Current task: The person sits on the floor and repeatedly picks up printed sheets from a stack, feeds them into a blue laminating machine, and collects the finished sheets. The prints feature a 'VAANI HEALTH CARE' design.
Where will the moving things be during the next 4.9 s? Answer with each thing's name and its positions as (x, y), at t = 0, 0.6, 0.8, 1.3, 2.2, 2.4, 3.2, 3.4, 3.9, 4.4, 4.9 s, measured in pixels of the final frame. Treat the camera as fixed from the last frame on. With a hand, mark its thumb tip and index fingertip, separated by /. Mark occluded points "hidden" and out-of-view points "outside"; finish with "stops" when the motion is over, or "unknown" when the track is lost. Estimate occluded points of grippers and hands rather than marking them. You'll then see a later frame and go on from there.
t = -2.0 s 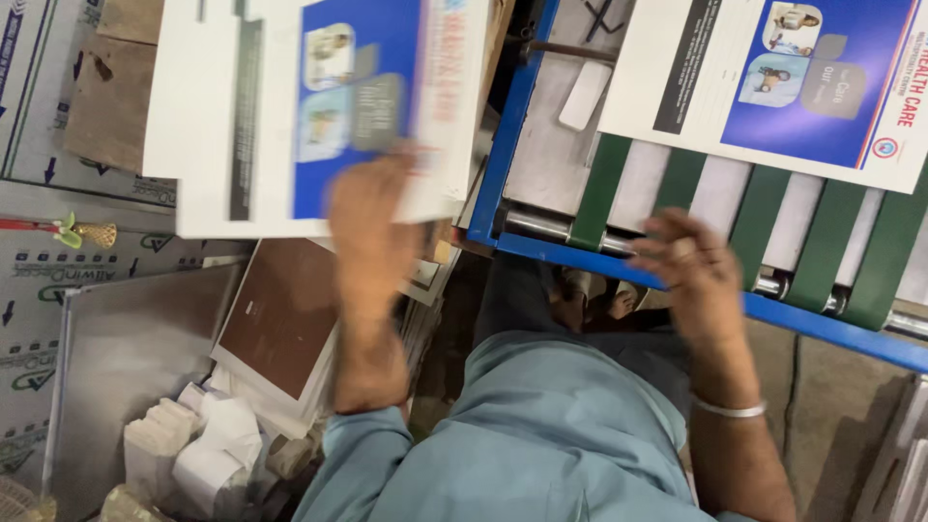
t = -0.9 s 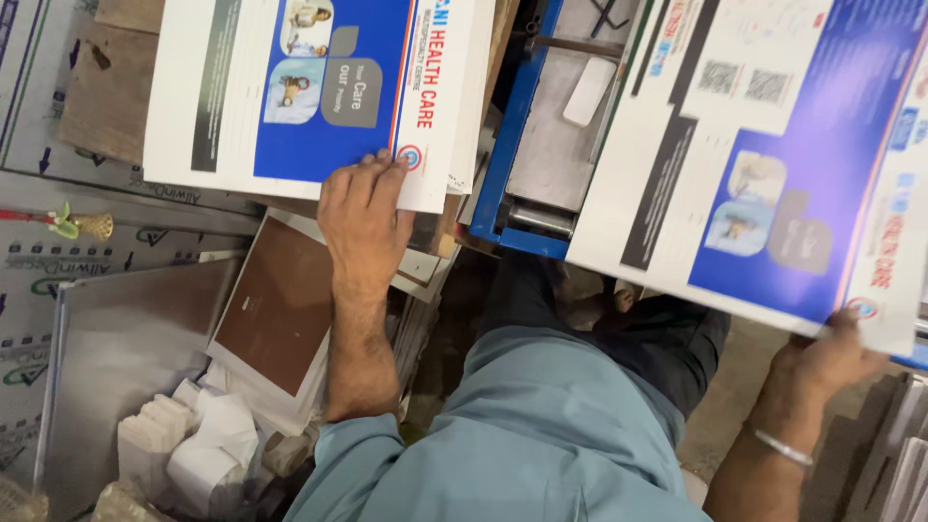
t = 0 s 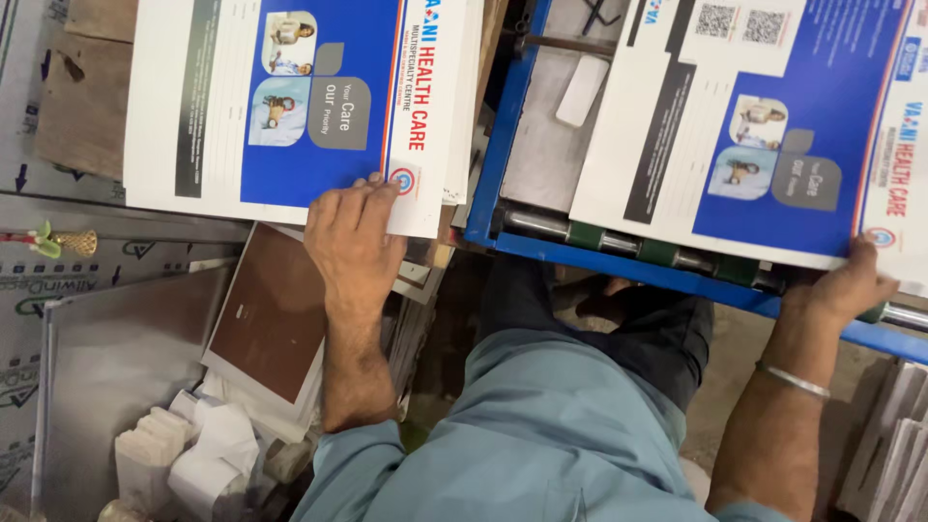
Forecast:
blue and white printed sheet: (768, 87) (780, 46) (780, 46) (780, 46) hidden hidden hidden hidden hidden hidden hidden
blue and white printed sheet: (293, 73) (304, 72) (306, 71) (293, 78) (279, 79) (442, 107) (787, 56) (793, 43) (855, 35) (855, 35) hidden
blue and white printed sheet: hidden hidden hidden hidden (449, 95) (449, 95) (294, 68) (302, 72) (336, 71) (679, 66) (757, 125)
blue and white printed sheet: hidden hidden hidden hidden hidden hidden hidden hidden (146, 88) (146, 88) (298, 71)
left hand: (393, 211)/(392, 186) (395, 217)/(387, 185) (401, 226)/(390, 186) (399, 231)/(388, 186) (367, 214)/(370, 173) (572, 269)/(571, 216) (400, 230)/(394, 201) (408, 240)/(403, 209) (427, 221)/(418, 178) (448, 233)/(419, 168) (412, 221)/(407, 175)
right hand: (862, 235)/(876, 221) (799, 278)/(800, 268) (767, 275)/(763, 263) (749, 272)/(744, 261) (677, 271)/(665, 249) (610, 267)/(597, 229) (879, 190)/(908, 177) (892, 158)/(901, 136) (673, 229)/(660, 202) (808, 199)/(835, 167) (841, 308)/(871, 285)

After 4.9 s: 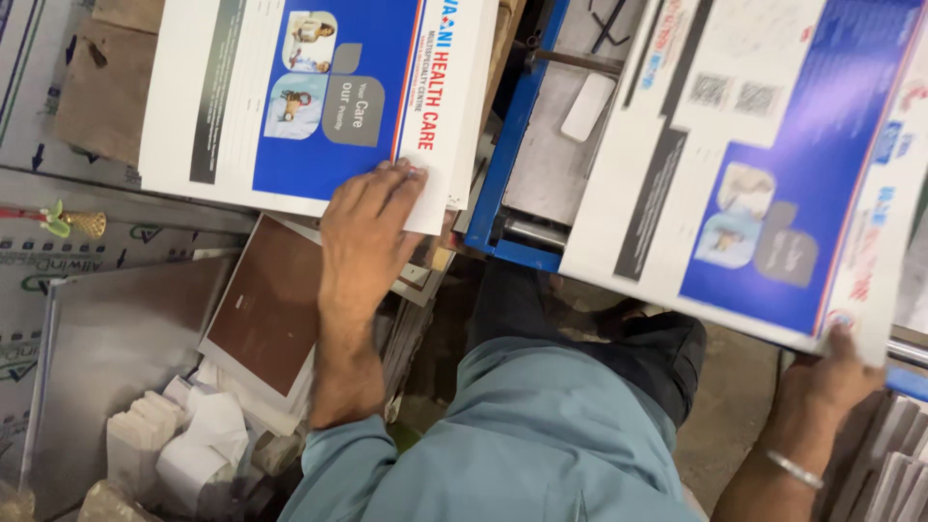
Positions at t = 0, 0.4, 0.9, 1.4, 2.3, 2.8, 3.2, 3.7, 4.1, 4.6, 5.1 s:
blue and white printed sheet: (761, 138) (767, 121) (770, 73) (778, 59) hidden hidden hidden hidden hidden hidden hidden
blue and white printed sheet: (312, 65) (319, 66) (305, 67) (291, 78) (759, 95) (749, 160) (774, 111) (777, 65) (777, 65) (777, 65) hidden
blue and white printed sheet: hidden hidden hidden hidden (287, 76) (297, 74) (302, 64) (305, 64) (300, 69) (471, 98) (772, 96)
blue and white printed sheet: hidden hidden hidden hidden hidden hidden hidden hidden hidden (210, 86) (294, 70)
left hand: (417, 219)/(415, 173) (406, 208)/(404, 182) (410, 216)/(402, 179) (350, 220)/(355, 174) (407, 211)/(397, 165) (399, 214)/(400, 179) (397, 225)/(400, 179) (400, 230)/(399, 180) (362, 212)/(370, 163) (579, 307)/(578, 235) (403, 205)/(394, 153)
right hand: (837, 321)/(868, 299) (845, 297)/(875, 276) (858, 237)/(848, 225) (757, 255)/(752, 241) (879, 253)/(899, 234) (815, 336)/(850, 325) (845, 280)/(868, 275) (819, 250)/(809, 239) (737, 255)/(728, 240) (613, 236)/(621, 203) (875, 255)/(896, 239)

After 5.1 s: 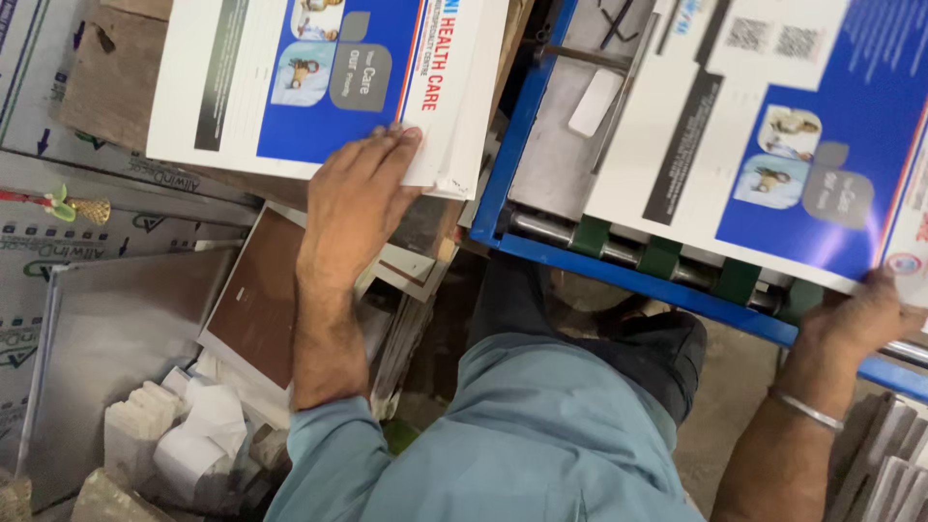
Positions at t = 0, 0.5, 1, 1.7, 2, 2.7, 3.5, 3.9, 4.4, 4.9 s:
blue and white printed sheet: (783, 94) (759, 153) (790, 95) (795, 46) (795, 46) hidden hidden hidden hidden hidden
blue and white printed sheet: (316, 51) (328, 52) (334, 49) (320, 52) (459, 81) (787, 107) (777, 120) (775, 83) (813, 48) (813, 48)
blue and white printed sheet: hidden hidden hidden (473, 81) (473, 81) (310, 62) (324, 59) (319, 59) (340, 54) (601, 98)
left hand: (416, 190)/(410, 137) (418, 211)/(408, 161) (407, 204)/(406, 172) (380, 201)/(393, 150) (593, 306)/(595, 231) (415, 193)/(416, 159) (412, 188)/(405, 166) (415, 191)/(400, 164) (421, 203)/(426, 154) (497, 244)/(470, 171)
right hand: (880, 256)/(901, 241) (816, 341)/(847, 322) (853, 254)/(868, 239) (720, 242)/(705, 222) (626, 238)/(611, 214) (910, 289)/(917, 272) (868, 301)/(878, 278) (864, 260)/(862, 251) (689, 251)/(676, 225) (736, 237)/(763, 198)

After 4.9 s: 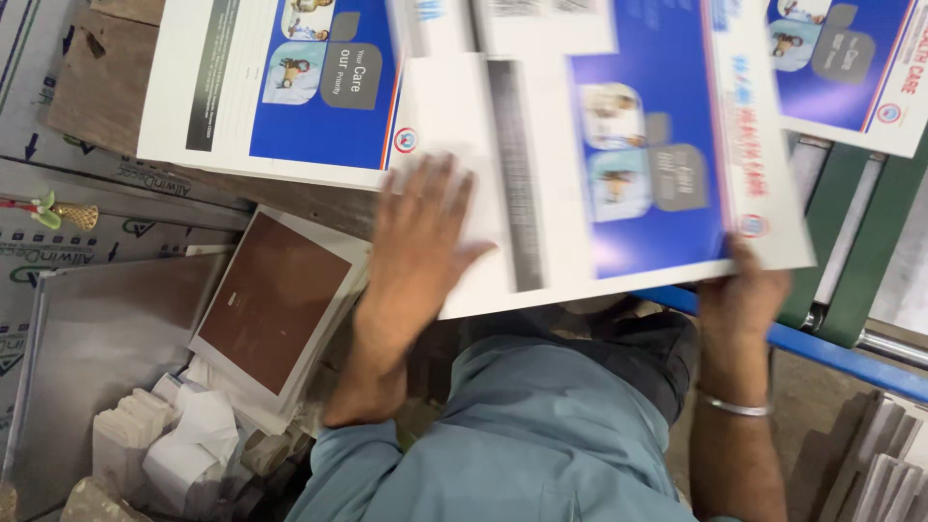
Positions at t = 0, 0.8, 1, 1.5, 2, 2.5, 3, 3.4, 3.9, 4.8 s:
blue and white printed sheet: (602, 101) (749, 164) (760, 152) (788, 97) (814, 50) (814, 50) (814, 50) hidden hidden hidden
blue and white printed sheet: (290, 55) (324, 58) (326, 53) (320, 56) (316, 51) (428, 78) (704, 95) (769, 122) (752, 146) (768, 69)
blue and white printed sheet: hidden hidden hidden hidden hidden (204, 59) (204, 59) (303, 67) (327, 53) (301, 52)
left hand: (496, 246)/(469, 174) (411, 192)/(416, 160) (408, 195)/(417, 163) (408, 198)/(415, 163) (411, 200)/(398, 154) (542, 253)/(542, 196) (444, 206)/(421, 142) (418, 184)/(418, 149) (407, 186)/(409, 158) (364, 191)/(372, 148)
right hand: (731, 238)/(757, 200) (794, 357)/(822, 341) (799, 344)/(828, 333) (837, 262)/(852, 253) (813, 288)/(801, 279) (604, 267)/(586, 233) (827, 241)/(853, 218) (862, 300)/(886, 283) (824, 327)/(851, 306) (767, 261)/(763, 249)

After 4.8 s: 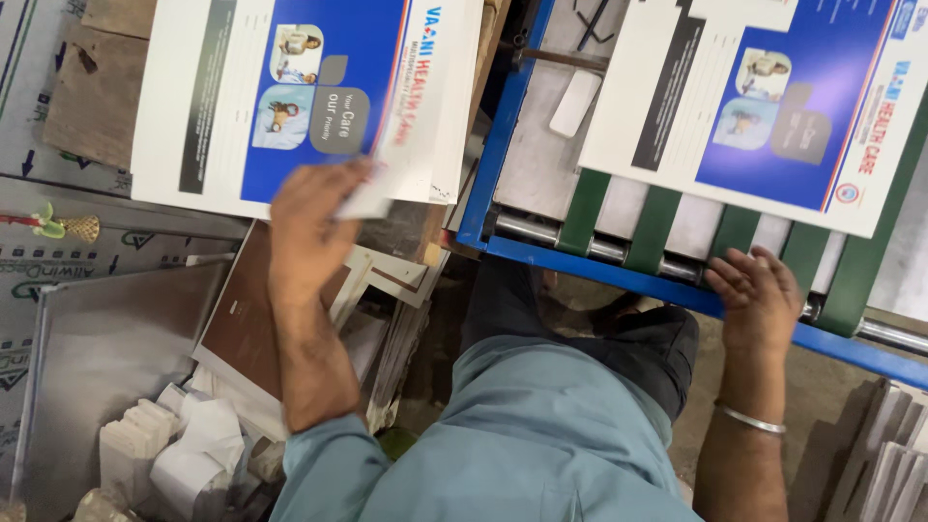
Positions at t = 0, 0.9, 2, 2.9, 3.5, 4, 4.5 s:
blue and white printed sheet: (287, 70) (722, 87) (757, 117) (790, 56) (790, 56) hidden hidden
blue and white printed sheet: hidden (297, 64) (306, 63) (341, 60) (659, 100) (755, 141) (744, 144)
blue and white printed sheet: hidden hidden hidden (156, 88) (156, 88) (304, 73) (311, 54)
left hand: (355, 202)/(362, 159) (422, 199)/(404, 142) (402, 203)/(404, 165) (409, 199)/(421, 144) (446, 221)/(418, 158) (407, 193)/(409, 164) (396, 205)/(404, 163)
right hand: (759, 260)/(755, 248) (839, 248)/(871, 231) (823, 279)/(847, 268) (681, 253)/(668, 230) (792, 240)/(816, 210) (837, 321)/(862, 301) (823, 318)/(847, 300)

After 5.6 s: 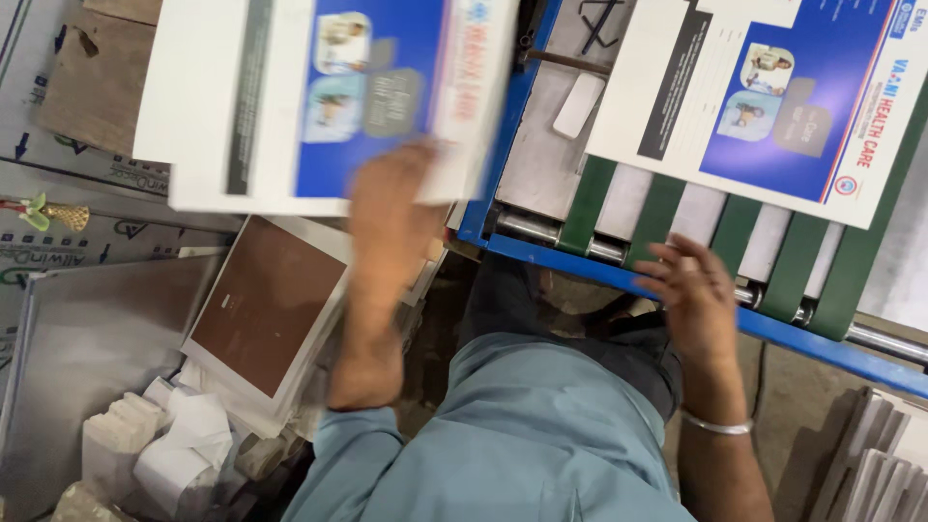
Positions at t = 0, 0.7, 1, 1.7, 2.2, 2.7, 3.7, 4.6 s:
blue and white printed sheet: (341, 58) (708, 97) (783, 126) (742, 156) (757, 94) (756, 66) hidden hidden
blue and white printed sheet: (160, 80) (160, 80) (308, 63) (325, 57) (317, 54) (293, 50) (769, 125) (754, 129)
blue and white printed sheet: hidden hidden hidden hidden hidden (426, 80) (304, 63) (321, 59)
left hand: (426, 204)/(426, 155) (431, 202)/(408, 144) (417, 194)/(414, 152) (406, 192)/(408, 165) (408, 190)/(407, 161) (359, 166)/(362, 128) (414, 183)/(415, 144) (407, 187)/(408, 163)
right hand: (687, 260)/(673, 238) (828, 265)/(856, 242) (874, 305)/(901, 296) (823, 334)/(838, 332) (831, 268)/(823, 258) (736, 262)/(727, 246) (861, 287)/(891, 273) (816, 285)/(836, 267)

